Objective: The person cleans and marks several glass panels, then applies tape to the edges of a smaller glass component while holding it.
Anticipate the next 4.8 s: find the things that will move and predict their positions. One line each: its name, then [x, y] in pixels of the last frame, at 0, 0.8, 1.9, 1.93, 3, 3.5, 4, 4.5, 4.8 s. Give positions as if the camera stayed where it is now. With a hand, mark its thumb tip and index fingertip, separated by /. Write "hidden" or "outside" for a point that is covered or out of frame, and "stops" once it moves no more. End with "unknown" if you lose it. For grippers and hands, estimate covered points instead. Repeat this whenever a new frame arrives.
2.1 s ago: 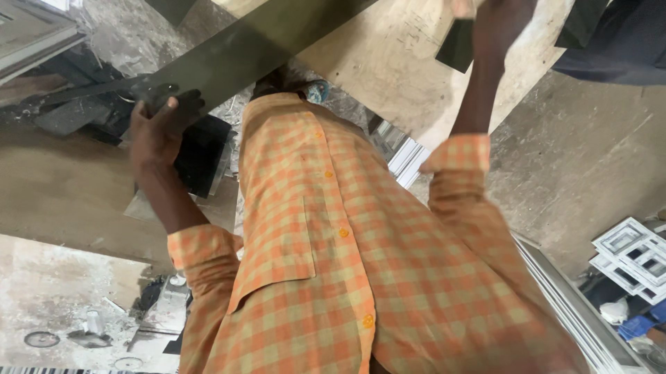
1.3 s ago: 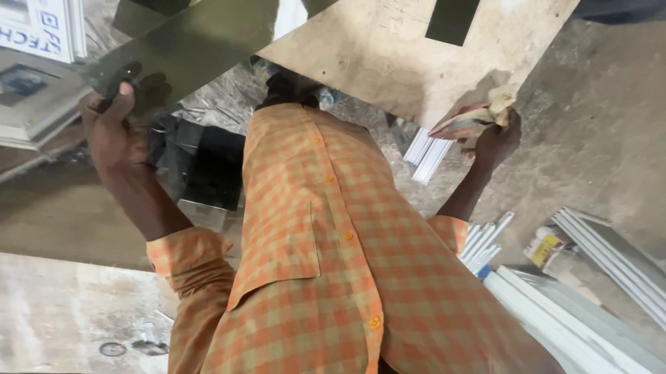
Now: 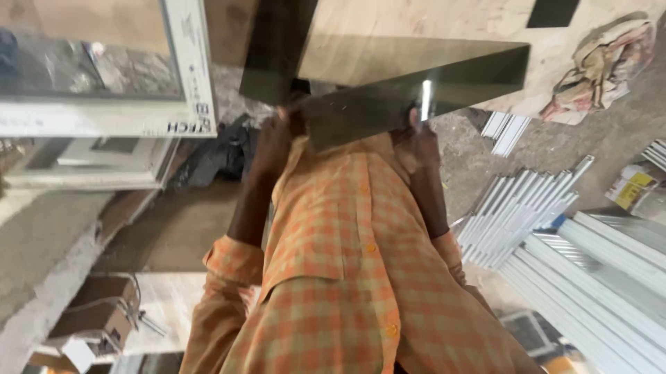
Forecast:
dark tinted glass strip: [416, 96] [413, 109] [414, 106] [413, 105] [381, 106] [363, 115] [354, 103] [357, 93] [351, 94]
dark tinted glass strip: [279, 47] [269, 24] outside stops
left hand: [299, 117]/[301, 124] [249, 47]/[248, 44] [387, 95]/[387, 90] [391, 100]/[390, 94] [375, 140]/[367, 131] [369, 134]/[372, 117] [364, 132]/[358, 112] [365, 117]/[359, 105] [359, 118]/[353, 104]
right hand: [416, 114]/[411, 101] [409, 119]/[410, 120] [382, 121]/[383, 127] [381, 122]/[382, 126] [407, 118]/[401, 120] [368, 73]/[362, 73] [374, 59]/[371, 58] [359, 58]/[357, 61] [360, 54]/[357, 55]

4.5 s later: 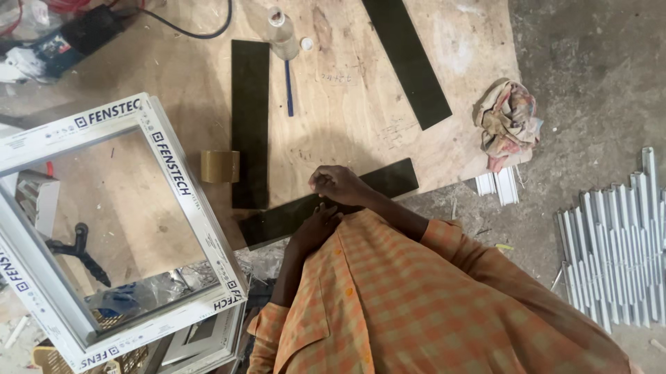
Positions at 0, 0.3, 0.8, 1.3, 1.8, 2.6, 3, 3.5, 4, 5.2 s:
dark tinted glass strip: [329, 202] [326, 204] [327, 202] [329, 206] [314, 214] [376, 225] [392, 235] [375, 242] [358, 249] [401, 234]
long wooden straightedge: hidden hidden hidden outside outside [419, 216] [433, 238] [444, 259] [445, 262] [522, 213]
left hand: [340, 218]/[335, 208] [337, 220]/[332, 209] [335, 220]/[329, 206] [326, 231]/[324, 217] [322, 235]/[322, 223] [392, 244]/[387, 221] [414, 242]/[407, 219] unknown
right hand: [313, 186]/[314, 186] [314, 181]/[314, 181] [318, 141]/[319, 141] outside outside [435, 277]/[451, 258] [447, 294]/[459, 277] [452, 295]/[462, 277] [451, 298]/[461, 283] [489, 290]/[486, 272]

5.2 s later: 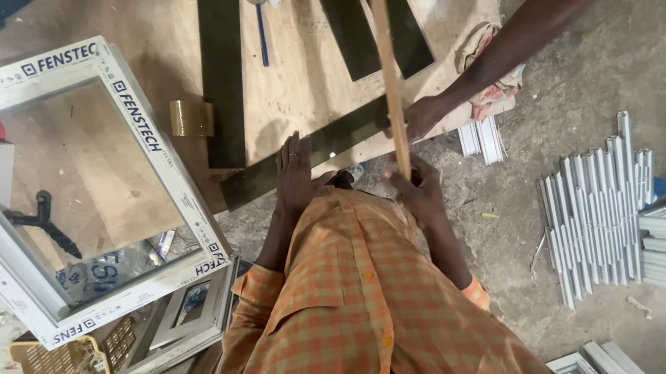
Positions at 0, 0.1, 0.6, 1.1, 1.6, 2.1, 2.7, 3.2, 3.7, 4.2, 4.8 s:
dark tinted glass strip: [325, 143] [329, 136] outside stops
dark tinted glass strip: [222, 81] [222, 81] [222, 81] [222, 81] [222, 81] [222, 81] [222, 81] [222, 81] outside [290, 21] [302, 59]
long wooden straightedge: [391, 83] [402, 82] [434, 118] [439, 24] outside outside outside outside stops
roll of brown tape: [191, 118] [191, 118] [191, 118] [191, 118] [191, 118] [191, 118] [191, 118] [191, 118] [280, 39] [399, 28] [437, 34]
left hand: [333, 171]/[307, 136] [335, 170]/[309, 136] [343, 191]/[339, 177] [330, 157]/[330, 146] [317, 85]/[318, 78] [383, 68]/[382, 59] [345, 56]/[340, 45] [315, 70]/[307, 67] [300, 79]/[276, 78] [313, 86]/[273, 81] [316, 86]/[289, 90]
right hand: [389, 174]/[390, 161] [395, 171]/[397, 155] [423, 193]/[438, 177] [445, 152]/[476, 143] [483, 108]/[505, 91] [427, 16]/outside outside [363, 6]/outside [289, 58]/outside [398, 49]/[397, 4] [440, 55]/[446, 5]

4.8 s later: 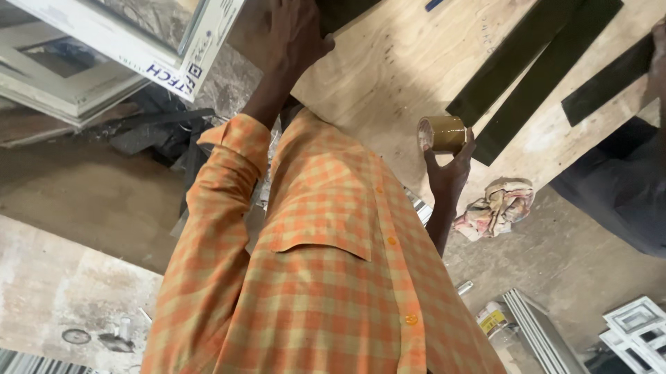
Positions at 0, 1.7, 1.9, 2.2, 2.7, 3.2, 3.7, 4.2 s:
dark tinted glass strip: [343, 12] [316, 56] [337, 60] [335, 56] [342, 85] stops
dark tinted glass strip: [510, 60] [510, 60] [510, 60] [505, 111] [492, 132] [501, 148] [472, 127] [428, 150]
left hand: [330, 37]/[306, 5] [269, 85]/[276, 81] [282, 95]/[284, 90] [273, 104]/[275, 98] [260, 148]/[263, 157] [426, 114]/[416, 126] [421, 123]/[422, 122] [342, 153]/[354, 152]
right hand: [425, 149]/[469, 127] outside [473, 25]/[507, 21] [465, 127]/[512, 140] [461, 126]/[512, 142] [441, 127]/[504, 144] [471, 125]/[482, 124] [410, 128]/[416, 119]

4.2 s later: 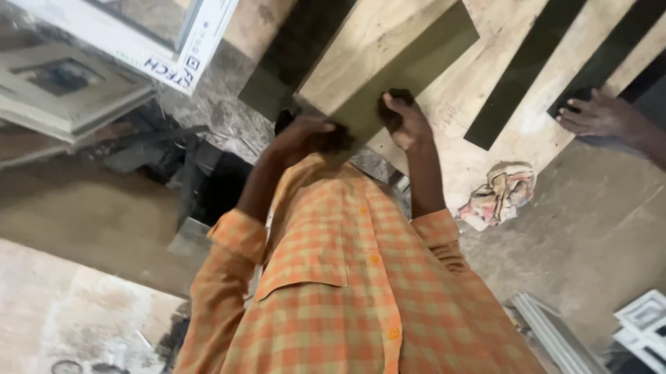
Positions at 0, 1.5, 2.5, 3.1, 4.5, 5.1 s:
dark tinted glass strip: [295, 54] [304, 66] [309, 71] [309, 72] [319, 64] [327, 41]
dark tinted glass strip: [395, 83] [313, 66] [310, 71] [310, 73] [319, 64] [327, 41]
left hand: [328, 128]/[339, 127] [270, 124]/[267, 119] [288, 97]/[285, 87] [293, 96]/[280, 88] [282, 109]/[277, 122] [269, 119]/[271, 114]
right hand: [389, 96]/[393, 87] [342, 71]/[353, 76] [362, 40]/[361, 38] [361, 42]/[359, 39] unknown

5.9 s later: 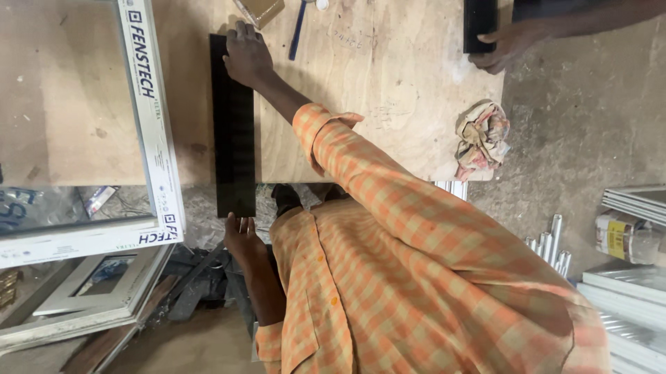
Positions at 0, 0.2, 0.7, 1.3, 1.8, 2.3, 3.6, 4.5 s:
stained cloth rag: [482, 139] [482, 139] [482, 139] [479, 163] [486, 158] [478, 157] [475, 146] [476, 142]
dark tinted glass strip: [234, 127] [234, 129] [247, 122] [211, 154] [206, 141] [207, 123] [205, 122] hidden
dark tinted glass strip: [234, 127] [234, 129] [247, 122] [211, 154] [206, 141] [207, 123] [205, 122] hidden
left hand: [227, 219]/[234, 212] [228, 219]/[235, 214] [252, 226]/[231, 226] [198, 133]/[190, 137] [206, 128]/[197, 145] [203, 109]/[196, 123] [198, 113]/[196, 128] unknown
right hand: [226, 59]/[235, 36] [223, 61]/[237, 38] [247, 79]/[244, 53] [462, 135]/[472, 130] [462, 136]/[474, 132] [460, 138]/[473, 134] [459, 127]/[472, 123] [454, 122]/[468, 117]

